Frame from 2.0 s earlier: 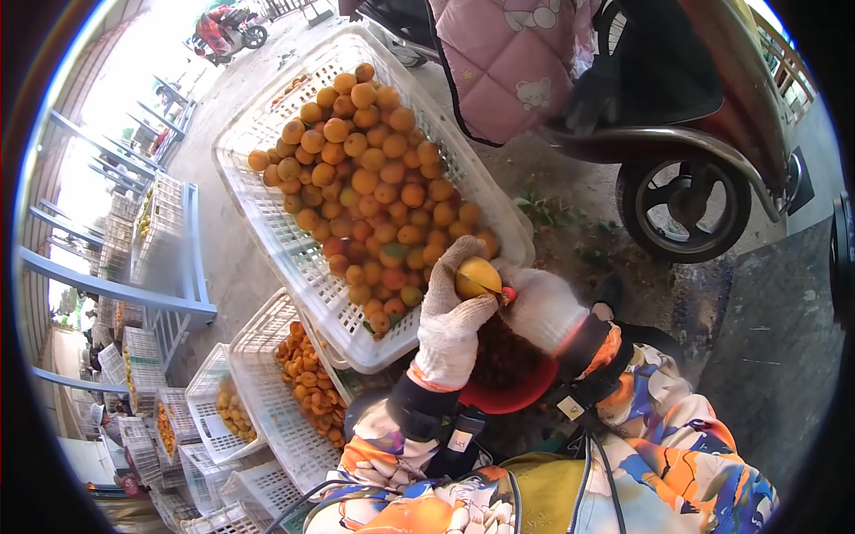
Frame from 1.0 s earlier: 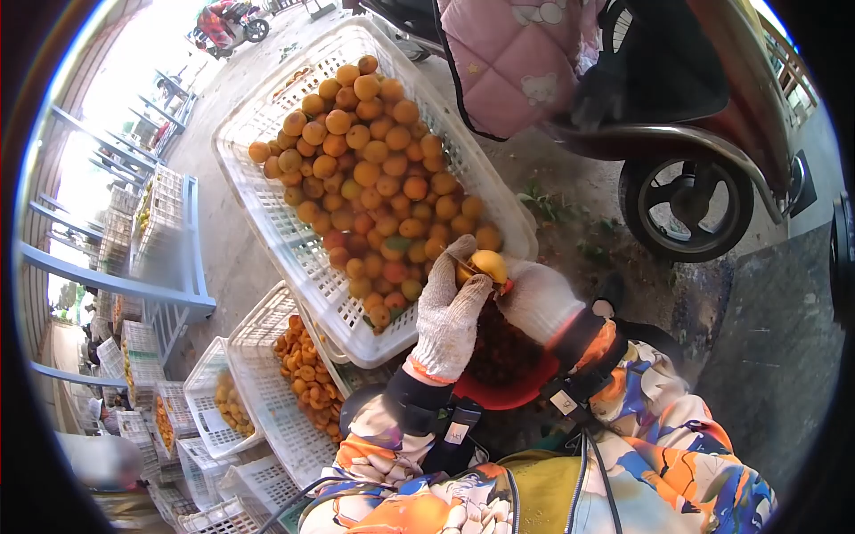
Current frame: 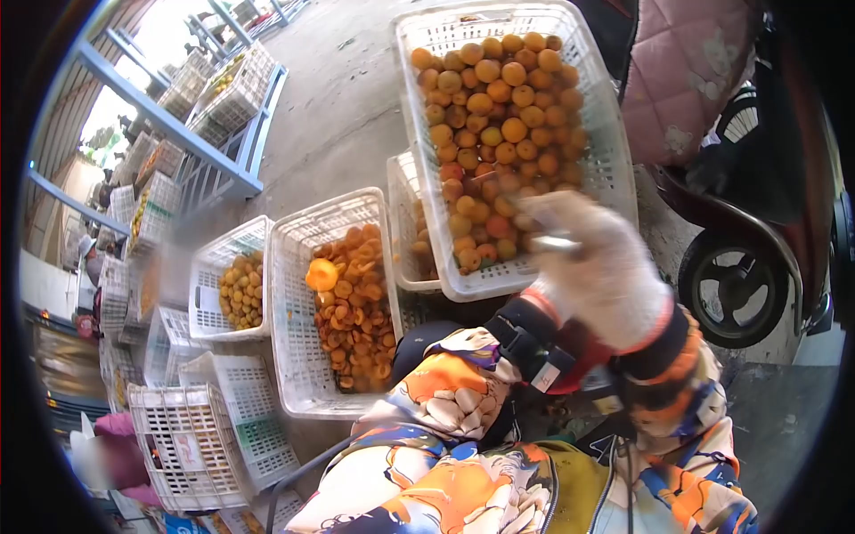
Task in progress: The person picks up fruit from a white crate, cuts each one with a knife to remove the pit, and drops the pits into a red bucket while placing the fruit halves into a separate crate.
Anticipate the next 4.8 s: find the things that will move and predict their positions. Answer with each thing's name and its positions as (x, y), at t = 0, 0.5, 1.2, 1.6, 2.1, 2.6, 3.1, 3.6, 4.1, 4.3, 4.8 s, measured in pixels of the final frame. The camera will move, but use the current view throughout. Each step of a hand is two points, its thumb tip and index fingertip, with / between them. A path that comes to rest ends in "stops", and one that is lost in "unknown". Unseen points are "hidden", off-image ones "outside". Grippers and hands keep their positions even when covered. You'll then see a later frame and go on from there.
red-handled curved knife: (550, 243) (731, 246) (737, 264) (698, 250) (625, 308) (709, 256) (736, 254) (737, 245) (732, 244) (728, 242) (722, 243)
yellow-orange apricot: (616, 250) (618, 256) (643, 288) (626, 254) (595, 247) (379, 227) hidden hidden hidden hidden hidden
left hand: (588, 223)/(605, 223) (614, 222)/(629, 229) (652, 268)/(653, 252) (621, 218)/(639, 229) (588, 214)/(601, 223) (372, 195)/(386, 199) (405, 201)/(399, 177) (516, 227)/(504, 213) (521, 226)/(506, 238) (514, 223)/(504, 235) (553, 226)/(542, 226)
right hand: (555, 247)/(528, 213) (708, 238)/(697, 230) (711, 233)/(710, 226) (678, 236)/(669, 238) (621, 329)/(613, 315) (705, 266)/(698, 248) (732, 258)/(725, 238) (737, 243)/(718, 234) (730, 243)/(713, 233) (728, 243)/(709, 233) (719, 245)/(704, 236)

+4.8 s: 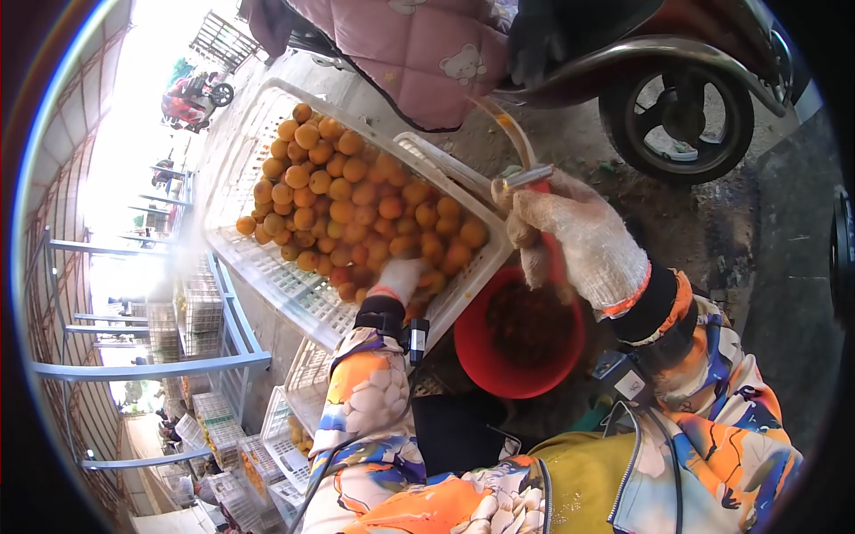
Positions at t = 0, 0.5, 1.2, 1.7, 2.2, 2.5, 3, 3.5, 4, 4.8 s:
red-handled curved knife: (533, 180) (467, 334) (411, 440) (468, 400) (512, 417) (492, 396) (504, 366) (497, 365) (495, 363) (488, 366)
red-blushed apricot: hidden (397, 350) (379, 450) (413, 438) (415, 414) (424, 414) (425, 413) (432, 397) (424, 403) (426, 386)
left hand: (424, 264)/(423, 266) (385, 377)/(388, 298) (374, 478)/(381, 411) (418, 464)/(410, 407) (397, 442)/(410, 362) (418, 447)/(405, 342) (427, 443)/(426, 369) (442, 419)/(430, 360) (445, 433)/(421, 370) (416, 400)/(413, 347)
right hand: (523, 197)/(501, 200) (465, 359)/(449, 328) (408, 457)/(426, 442) (460, 425)/(474, 406) (490, 437)/(497, 426) (482, 421)/(492, 399) (488, 389)/(493, 367) (479, 377)/(489, 356) (478, 372)/(489, 353) (473, 373)/(479, 350)

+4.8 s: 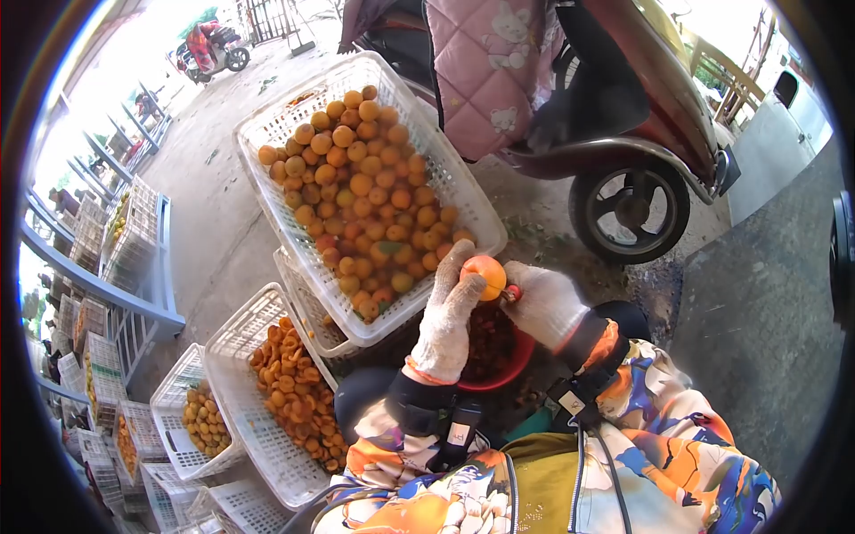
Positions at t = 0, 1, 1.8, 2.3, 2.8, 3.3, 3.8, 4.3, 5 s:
red-handled curved knife: (510, 292) (509, 296) (535, 255) (553, 223) (574, 220) (566, 207) (547, 210) (505, 255) (552, 195)
red-blushed apricot: (484, 278) (496, 284) (472, 271) (457, 263) (495, 270) (495, 274) (472, 257) (430, 266) hidden
left hand: (481, 281)/(475, 249) (505, 297)/(497, 264) (461, 261)/(468, 257) (430, 253)/(449, 238) (472, 246)/(499, 245) (492, 260)/(496, 251) (453, 237)/(474, 230) (423, 256)/(417, 246) (318, 254)/(314, 237)
right hand: (500, 295)/(503, 281) (497, 303)/(496, 274) (330, 330)/(281, 300) (547, 175)/(532, 171) (524, 223)/(531, 192) (543, 193)/(527, 199) (514, 216)/(510, 212) (507, 267)/(496, 254) (552, 195)/(537, 195)

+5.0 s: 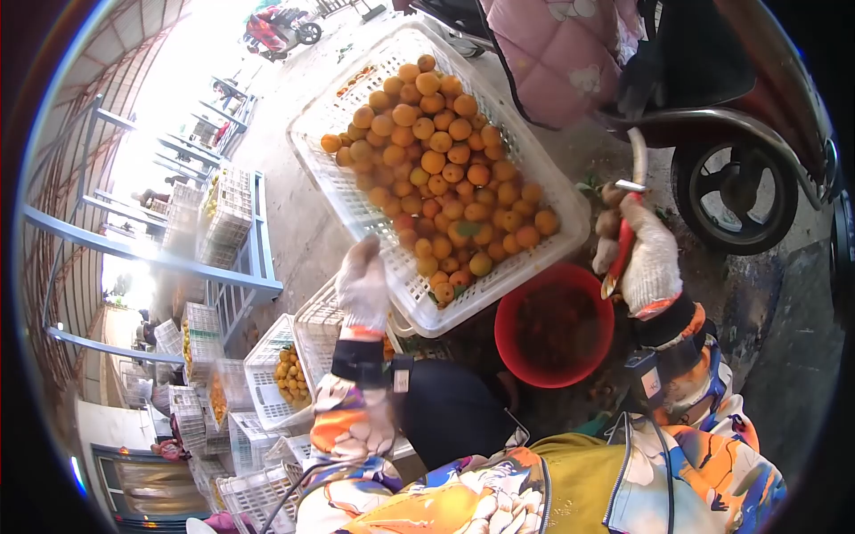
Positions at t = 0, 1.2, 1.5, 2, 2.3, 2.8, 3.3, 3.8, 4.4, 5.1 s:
left hand: (371, 256)/(369, 238) (330, 247)/(315, 245) (361, 246)/(354, 231) (433, 220)/(426, 218) (433, 222)/(423, 218) (437, 228)/(425, 221) (418, 200)/(431, 192) (342, 268)/(342, 264) (438, 270)/(435, 265) (480, 257)/(465, 238)
right hand: (629, 199)/(612, 196) (611, 207)/(599, 198) (615, 205)/(603, 195) (615, 208)/(603, 195) (620, 209)/(608, 197) (625, 209)/(611, 197) (631, 207)/(618, 194) (621, 206)/(610, 194) stops

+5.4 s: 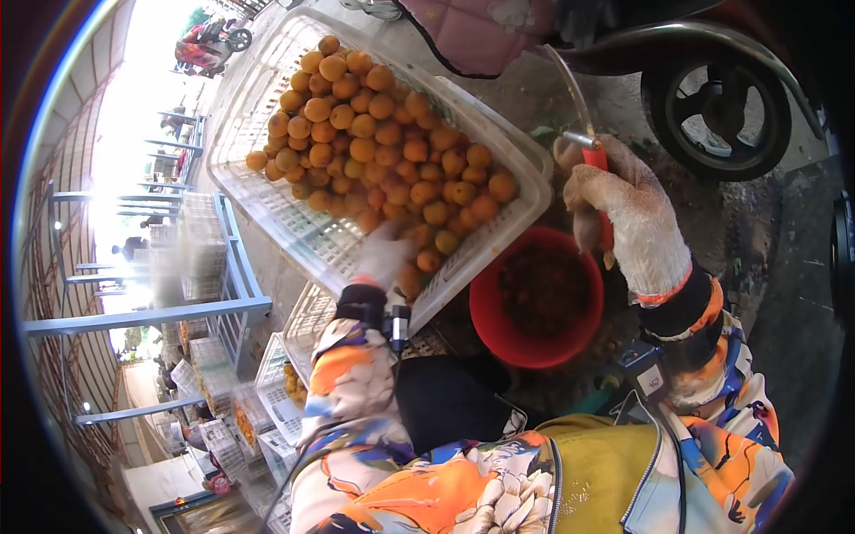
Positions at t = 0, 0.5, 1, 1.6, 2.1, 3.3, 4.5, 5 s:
red-handled curved knife: (593, 152) (592, 155) (592, 150) (584, 165) (525, 286) (475, 375) (524, 341) (526, 316)
pale orange apricot: hidden hidden hidden (396, 241) (445, 285) (427, 376) (439, 375) (466, 341)
left hand: (407, 238)/(401, 221) (311, 301)/(298, 292) (416, 281)/(406, 274) (381, 257)/(397, 208) (415, 288)/(436, 242) (413, 385)/(407, 331) (422, 402)/(419, 292) (481, 379)/(461, 297)
right hand: (579, 174)/(562, 158) (578, 177)/(562, 160) (576, 171)/(560, 158) (582, 183)/(562, 175) (522, 310)/(508, 295) (457, 392)/(462, 364) (485, 372)/(489, 340) (502, 327)/(512, 301)

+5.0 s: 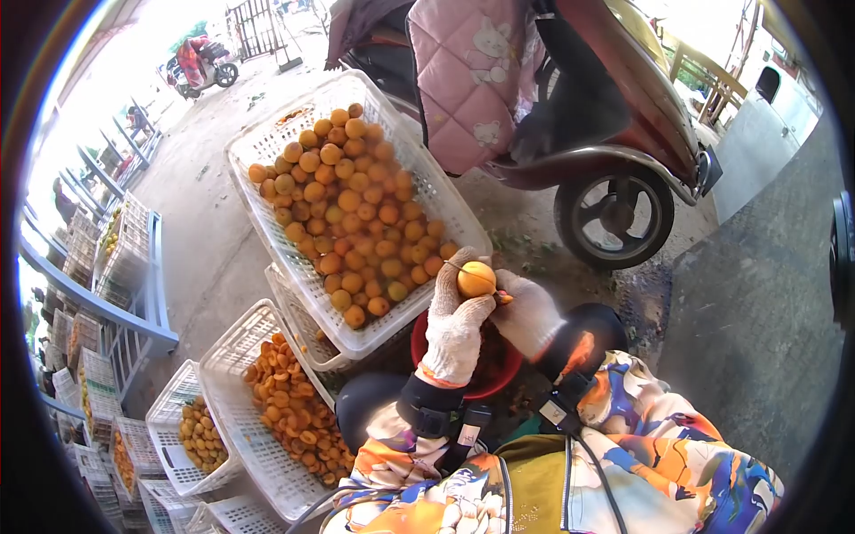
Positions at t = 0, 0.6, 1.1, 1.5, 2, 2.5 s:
pale orange apricot: (476, 279) (468, 282) (470, 281) (464, 282) (455, 279) (468, 288)
left hand: (487, 303)/(474, 253) (473, 293)/(460, 250) (476, 296)/(463, 250) (480, 297)/(465, 253) (472, 285)/(446, 253) (477, 300)/(465, 264)
right hand: (481, 299)/(484, 287) (482, 297)/(488, 287) (488, 297)/(493, 286) (484, 299)/(485, 283) (469, 295)/(471, 278) (468, 305)/(467, 281)

